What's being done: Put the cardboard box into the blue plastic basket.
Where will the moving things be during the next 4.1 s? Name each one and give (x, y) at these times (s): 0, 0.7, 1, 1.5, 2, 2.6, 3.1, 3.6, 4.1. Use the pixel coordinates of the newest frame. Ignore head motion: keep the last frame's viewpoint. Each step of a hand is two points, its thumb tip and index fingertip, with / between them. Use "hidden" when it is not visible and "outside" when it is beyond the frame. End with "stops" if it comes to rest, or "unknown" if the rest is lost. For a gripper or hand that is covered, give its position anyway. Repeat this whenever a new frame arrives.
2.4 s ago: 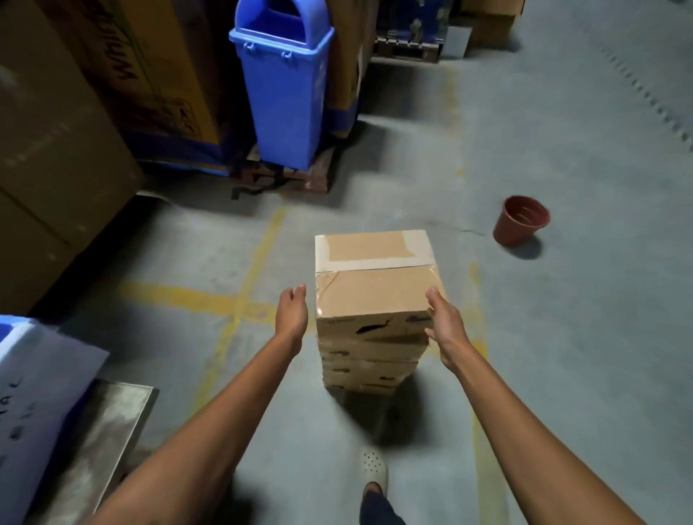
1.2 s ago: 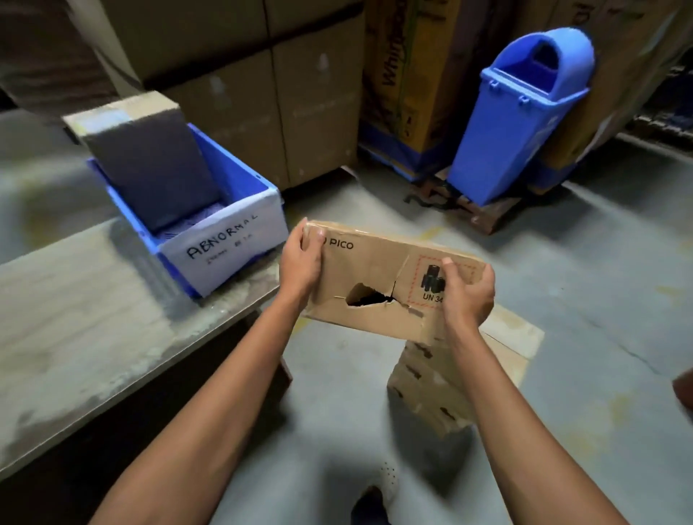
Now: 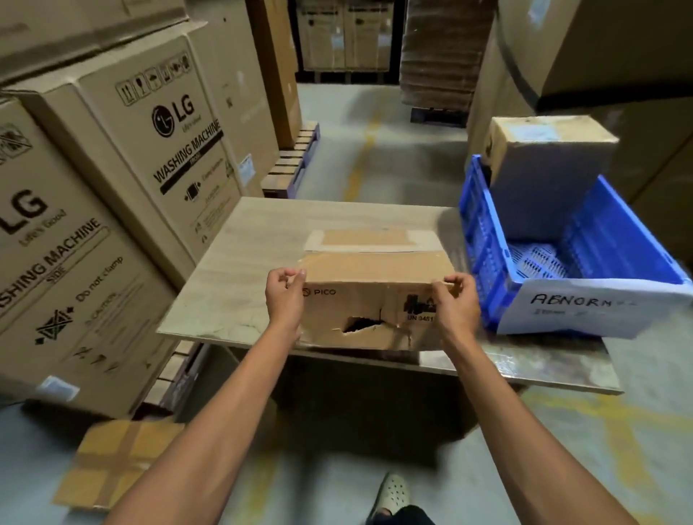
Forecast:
torn brown PICO cardboard box: (374, 290) (359, 248) (349, 235) (345, 224) stops
left hand: (301, 271)/(297, 273) (303, 254)/(300, 250) (295, 244)/(292, 238) (307, 235)/(308, 225) (328, 228)/(328, 213) (327, 217)/(329, 200) (341, 209)/(337, 196) (351, 213)/(343, 194) (338, 218)/(340, 203)
right hand: (436, 280)/(444, 279) (404, 262)/(411, 262) (385, 249)/(390, 252) (355, 233)/(362, 228) (338, 230)/(356, 223) (325, 218)/(337, 208) (333, 217)/(355, 194) (348, 211)/(367, 198) (351, 223)/(366, 207)

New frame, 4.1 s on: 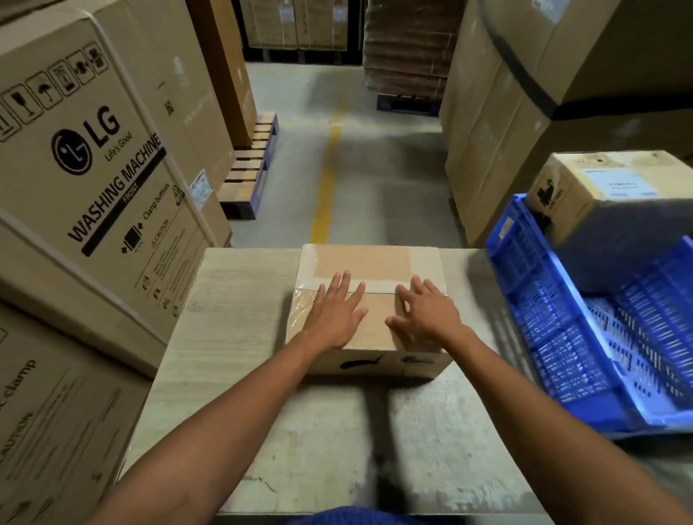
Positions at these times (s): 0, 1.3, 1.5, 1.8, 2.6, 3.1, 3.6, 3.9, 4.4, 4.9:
torn brown PICO cardboard box: (369, 310) (370, 344) (373, 327) (380, 291) (371, 304) stops
left hand: (365, 306)/(362, 279) (325, 274)/(302, 264) (322, 249)/(307, 245) (325, 261)/(304, 264) (329, 314)/(326, 305) (336, 303)/(330, 283) (359, 284)/(365, 258) (366, 283)/(364, 277) (382, 312)/(364, 309) (397, 321)/(404, 292)
right hand: (385, 313)/(398, 281) (407, 290)/(434, 275) (425, 262)/(447, 255) (433, 264)/(452, 271) (349, 316)/(352, 306) (345, 308)/(357, 298) (364, 294)/(370, 263) (371, 291)/(381, 277) (392, 312)/(393, 309) (406, 299)/(422, 296)

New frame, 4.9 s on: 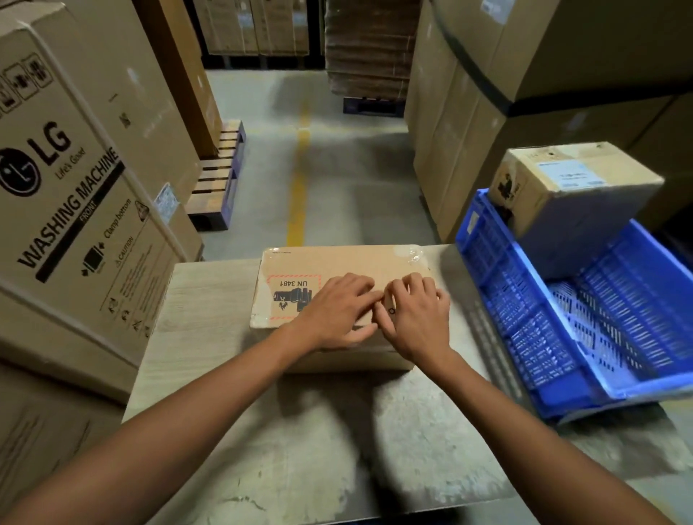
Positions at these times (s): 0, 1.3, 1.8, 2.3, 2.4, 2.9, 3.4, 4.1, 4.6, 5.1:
torn brown PICO cardboard box: (346, 306) (347, 306) (344, 313) (348, 322) stops
left hand: (373, 323)/(378, 293) (277, 260)/(265, 257) (274, 330)/(267, 329) (296, 348)/(296, 335) (309, 348)/(304, 323) (318, 331)/(309, 301) (323, 303)/(317, 277) (335, 316)/(340, 294) (358, 347)/(352, 319) (364, 342)/(357, 323)
right hand: (381, 300)/(396, 296) (393, 274)/(431, 250) (391, 324)/(414, 325) (340, 356)/(348, 331) (329, 353)/(338, 328) (322, 340)/(322, 313) (317, 320)/(319, 289) (340, 318)/(348, 294) (365, 336)/(365, 327) (375, 335)/(391, 332)

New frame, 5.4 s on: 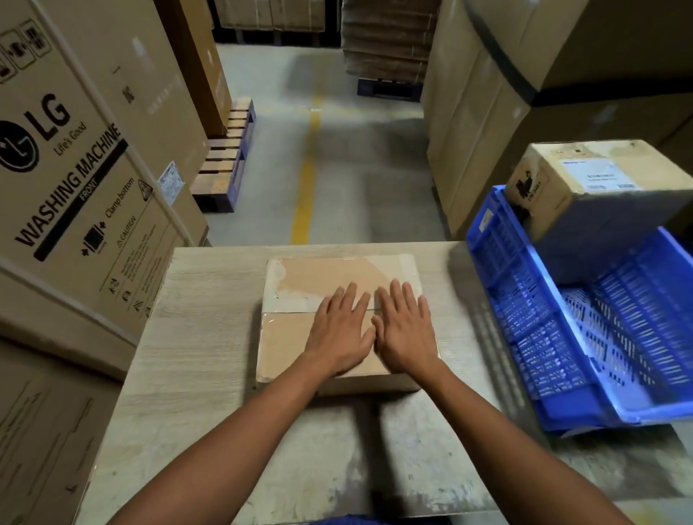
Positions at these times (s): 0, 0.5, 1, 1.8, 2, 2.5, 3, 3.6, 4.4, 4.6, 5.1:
torn brown PICO cardboard box: (345, 324) (344, 325) (346, 313) (337, 312) (337, 312) (337, 312) (337, 312) (337, 312) (337, 312) (337, 313) (360, 279)
left hand: (373, 324)/(365, 292) (306, 304)/(282, 282) (250, 249)/(262, 265) (304, 308)/(300, 275) (328, 299)/(334, 268) (336, 289)/(325, 242) (329, 295)/(316, 251) (332, 315)/(327, 310) (292, 277)/(256, 241) (289, 274)/(258, 240) (290, 275)/(264, 261)
right hand: (378, 315)/(382, 292) (390, 298)/(414, 280) (431, 250)/(436, 264) (355, 305)/(367, 275) (339, 290)/(351, 285) (340, 280)/(350, 245) (325, 296)/(340, 256) (338, 306)/(350, 319) (380, 272)/(404, 253) (398, 272)/(428, 258) (394, 221)/(406, 190)

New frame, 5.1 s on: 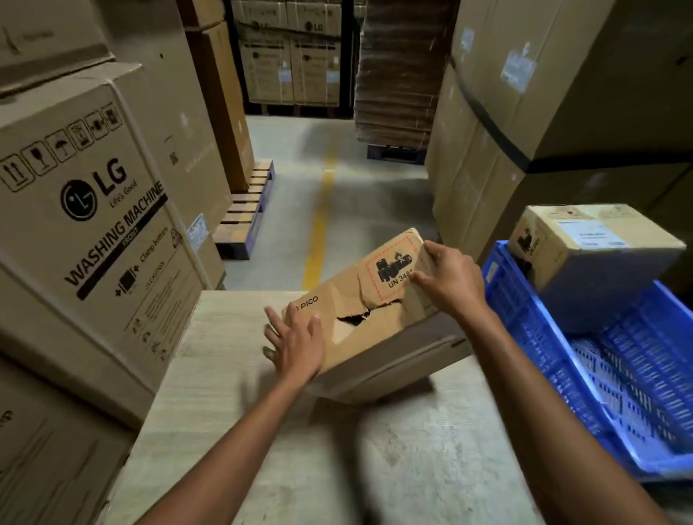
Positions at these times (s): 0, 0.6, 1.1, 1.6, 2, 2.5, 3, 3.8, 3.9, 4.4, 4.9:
torn brown PICO cardboard box: (381, 320) (336, 335) (343, 326) (340, 328) (340, 328) (340, 328) (340, 328) (344, 330) (342, 333) (354, 352) (352, 368)
left hand: (315, 316)/(290, 304) (320, 234)/(341, 257) (304, 309)/(303, 291) (323, 330)/(320, 327) (329, 341)/(328, 336) (341, 324)/(335, 288) (337, 285)/(339, 258) (323, 255)/(316, 264) (310, 257)/(323, 275) (248, 292)/(292, 298) (292, 349)/(312, 360)
right hand: (412, 269)/(421, 243) (398, 261)/(399, 267) (386, 322)/(371, 320) (363, 336)/(361, 329) (351, 349)/(351, 336) (343, 329)/(340, 304) (340, 295)/(349, 290) (362, 279)/(376, 289) (370, 286)/(368, 295) (433, 291)/(394, 304) (407, 347)/(382, 367)

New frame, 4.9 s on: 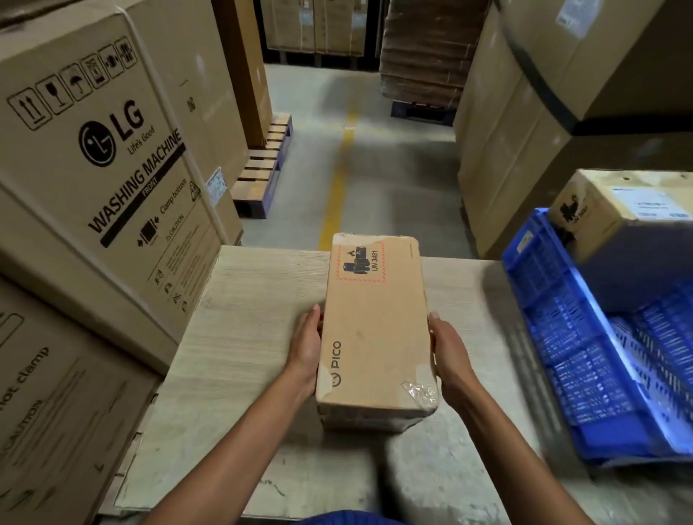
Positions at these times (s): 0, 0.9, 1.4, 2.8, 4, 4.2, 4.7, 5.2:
torn brown PICO cardboard box: (377, 329) (386, 332) (370, 294) (372, 296) (394, 291) (405, 283) (490, 246) outside
left hand: (316, 307)/(335, 319) (325, 238)/(355, 254) (312, 251)/(339, 259) (368, 250)/(371, 237) (335, 232)/(332, 239) (353, 235)/(356, 233) (443, 208)/(435, 186) outside
right hand: (436, 312)/(408, 331) (463, 250)/(420, 268) (433, 268)/(402, 276) (374, 252)/(384, 245) (457, 243)/(487, 253) (474, 257)/(487, 247) (565, 237)/(576, 241) outside

